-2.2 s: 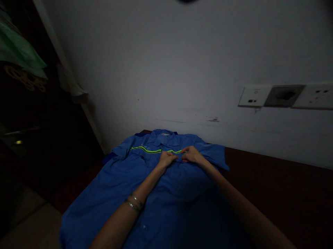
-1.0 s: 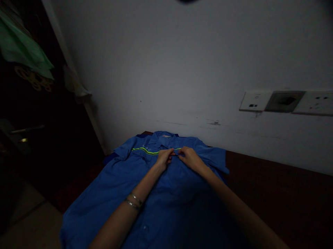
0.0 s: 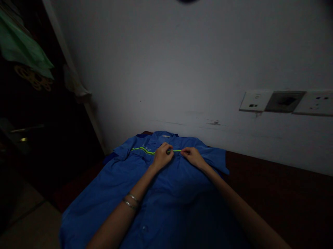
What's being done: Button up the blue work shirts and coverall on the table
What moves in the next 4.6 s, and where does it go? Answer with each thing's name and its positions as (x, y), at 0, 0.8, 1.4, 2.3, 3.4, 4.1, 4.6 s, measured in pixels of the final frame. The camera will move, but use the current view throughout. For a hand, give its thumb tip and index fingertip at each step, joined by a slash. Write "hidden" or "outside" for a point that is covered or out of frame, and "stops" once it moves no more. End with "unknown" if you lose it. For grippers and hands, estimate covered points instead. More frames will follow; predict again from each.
left hand: (172, 151)/(174, 149) (179, 158)/(179, 157) (178, 158)/(180, 158) (154, 163)/(154, 164) (156, 162)/(156, 165) (158, 168)/(155, 170) (156, 165)/(155, 166)
right hand: (182, 153)/(180, 154) (181, 153)/(179, 154) (182, 152)/(179, 153) (178, 153)/(176, 152) (158, 167)/(159, 167) (158, 166)/(158, 166) (159, 164)/(159, 164)

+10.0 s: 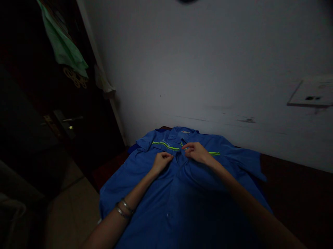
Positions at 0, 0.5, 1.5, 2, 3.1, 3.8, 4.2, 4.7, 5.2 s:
blue work shirt with neon stripes: (174, 181) (175, 184) (173, 188) (172, 189) (172, 192) (172, 192) (172, 190) (172, 188) (173, 188)
left hand: (174, 156)/(173, 158) (179, 176)/(178, 178) (175, 177)/(174, 178) (176, 177)/(175, 180) (178, 184)/(173, 184) (175, 184)/(172, 183) (174, 182)/(173, 182) stops
right hand: (188, 156)/(182, 150) (185, 156)/(180, 151) (175, 181)/(177, 177) (176, 181)/(176, 180) (177, 180)/(178, 181) (176, 178)/(177, 179) (177, 178)/(177, 179) (173, 180)/(175, 180) (178, 184)/(175, 180)

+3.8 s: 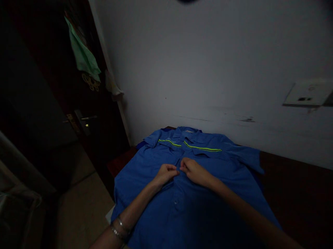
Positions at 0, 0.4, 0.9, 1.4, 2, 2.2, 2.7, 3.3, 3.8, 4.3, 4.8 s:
blue work shirt with neon stripes: (178, 179) (178, 178) (178, 176) (178, 176) (180, 176) (180, 175) (180, 176) (180, 177) (180, 172) (185, 174) (188, 171)
left hand: (180, 173)/(178, 173) (179, 171)/(178, 172) (178, 170)/(177, 170) (179, 169)/(178, 171) (181, 168)/(178, 172) (181, 168)/(178, 172) (182, 172)/(179, 173) (181, 170)/(180, 171) (173, 159)/(173, 161) (189, 166)/(188, 166) (188, 157)/(188, 157)
right hand: (181, 168)/(182, 169) (182, 168)/(182, 169) (179, 169)/(180, 169) (183, 173)/(180, 170) (185, 173)/(182, 171) (185, 172)/(183, 171) (185, 171)/(182, 170) (186, 168)/(182, 168) (192, 157)/(190, 157) (201, 146)/(199, 146) (196, 155)/(192, 156)

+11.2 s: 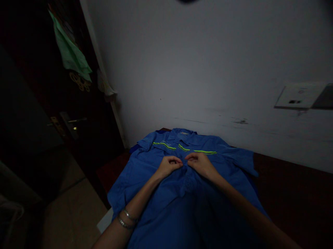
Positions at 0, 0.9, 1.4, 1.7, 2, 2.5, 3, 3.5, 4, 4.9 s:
blue work shirt with neon stripes: (183, 178) (183, 178) (183, 178) (183, 178) (183, 178) (183, 179) (184, 179) (183, 179) (186, 177) (186, 170)
left hand: (184, 165)/(182, 164) (182, 166)/(182, 165) (181, 166)/(182, 166) (182, 167)/(182, 166) (181, 167)/(182, 166) (181, 167)/(182, 166) (180, 164)/(180, 164) (180, 158)/(179, 159) (195, 157)/(189, 161) (200, 142)/(196, 147)
right hand: (189, 163)/(184, 160) (190, 163)/(184, 158) (189, 163)/(184, 158) (190, 162)/(185, 158) (190, 162)/(185, 158) (191, 162)/(186, 158) (199, 157)/(194, 154) (195, 154)/(194, 151) (203, 146)/(202, 142) (197, 147)/(196, 145)

